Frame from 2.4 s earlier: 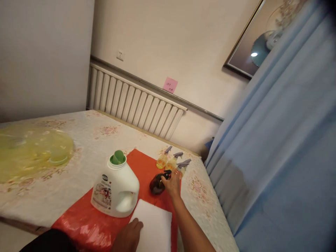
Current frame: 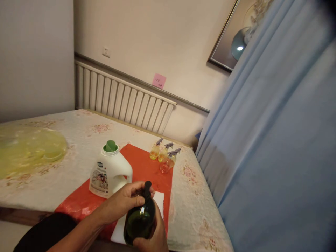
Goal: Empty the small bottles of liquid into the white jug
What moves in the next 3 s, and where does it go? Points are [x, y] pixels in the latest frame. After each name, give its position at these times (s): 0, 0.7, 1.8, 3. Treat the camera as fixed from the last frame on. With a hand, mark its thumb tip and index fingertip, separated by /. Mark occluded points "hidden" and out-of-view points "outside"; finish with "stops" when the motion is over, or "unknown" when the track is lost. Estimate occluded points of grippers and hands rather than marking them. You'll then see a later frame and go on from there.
black pump cap with tube: [147, 190] [144, 189] [143, 191] [135, 173]
left hand: [147, 200]/[152, 191] [146, 206]/[148, 190] [142, 206]/[145, 193] [140, 176]/[139, 174]

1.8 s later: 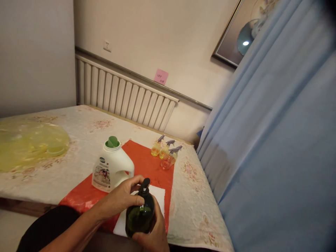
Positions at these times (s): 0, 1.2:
black pump cap with tube: [145, 188] [137, 169]
left hand: [144, 202]/[147, 189] [142, 172]/[141, 170]

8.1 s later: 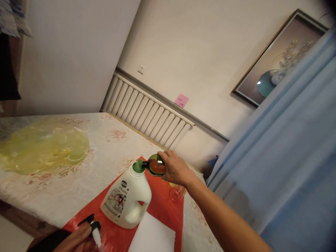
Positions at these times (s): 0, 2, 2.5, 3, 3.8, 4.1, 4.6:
dark green bottle: [156, 165] [152, 160] [152, 160] [151, 160] [157, 170] [161, 187] [163, 223]
black pump cap with tube: hidden hidden [93, 226] [94, 226] [93, 226] [105, 203] [129, 188]
right hand: [165, 174]/[159, 157] [163, 164]/[152, 150] [162, 164]/[151, 150] [161, 165]/[151, 152] [159, 182]/[160, 161] [158, 202]/[163, 175] [160, 250]/[170, 205]

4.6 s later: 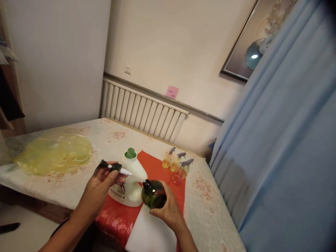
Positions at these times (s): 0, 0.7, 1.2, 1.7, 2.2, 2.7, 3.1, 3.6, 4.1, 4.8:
dark green bottle: [154, 194] [151, 204] [150, 209] [149, 211] [149, 215] [149, 215] [149, 215] [150, 215] [149, 215] [153, 211]
black pump cap with tube: [115, 167] [141, 185] [143, 186] [145, 185] [147, 184] [148, 183] [148, 184] [148, 184] [148, 184] [157, 184]
left hand: [118, 169]/[116, 163] [145, 191]/[147, 182] [148, 190]/[150, 180] [149, 189]/[149, 179] [149, 188]/[152, 181] [151, 189]/[152, 180] [150, 189]/[153, 180] [151, 188]/[154, 182] [151, 187]/[153, 182] [147, 210]/[151, 191]
right hand: [152, 213]/[159, 180] [147, 225]/[155, 188] [145, 231]/[153, 193] [145, 231]/[153, 194] [147, 235]/[151, 198] [147, 235]/[152, 197] [148, 234]/[153, 197] [147, 233]/[153, 196] [146, 233]/[152, 197] [151, 225]/[157, 195]

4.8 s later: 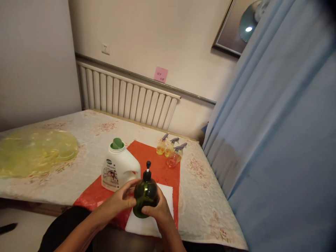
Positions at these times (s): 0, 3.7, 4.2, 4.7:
dark green bottle: [145, 197] [136, 141] stops
black pump cap with tube: [148, 172] [138, 132] stops
pink clear bottle: [173, 160] [171, 159] [168, 171] [156, 207]
gray spray nozzle with tube: [180, 148] [180, 148] [180, 158] [162, 183]
right hand: [142, 211]/[148, 182] [168, 158]/[175, 157] [166, 172]/[175, 164] [152, 217]/[160, 190]

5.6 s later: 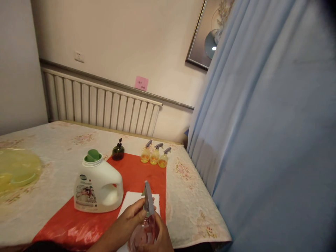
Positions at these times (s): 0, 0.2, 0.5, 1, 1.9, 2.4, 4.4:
pink clear bottle: [143, 235] [141, 235] [142, 235] [140, 238] stops
gray spray nozzle with tube: [149, 199] [147, 199] [147, 199] [145, 201] [144, 202] [143, 204] [95, 190]
left hand: [149, 211]/[153, 205] [150, 214]/[148, 208] [148, 215]/[149, 205] [147, 219]/[146, 207] [145, 219]/[147, 211] [144, 219]/[146, 214] [104, 195]/[107, 189]
right hand: [138, 248]/[145, 210] [136, 249]/[142, 214] [135, 248]/[143, 212] outside/[142, 213] outside/[141, 216] outside/[140, 218] [136, 251]/[139, 218]

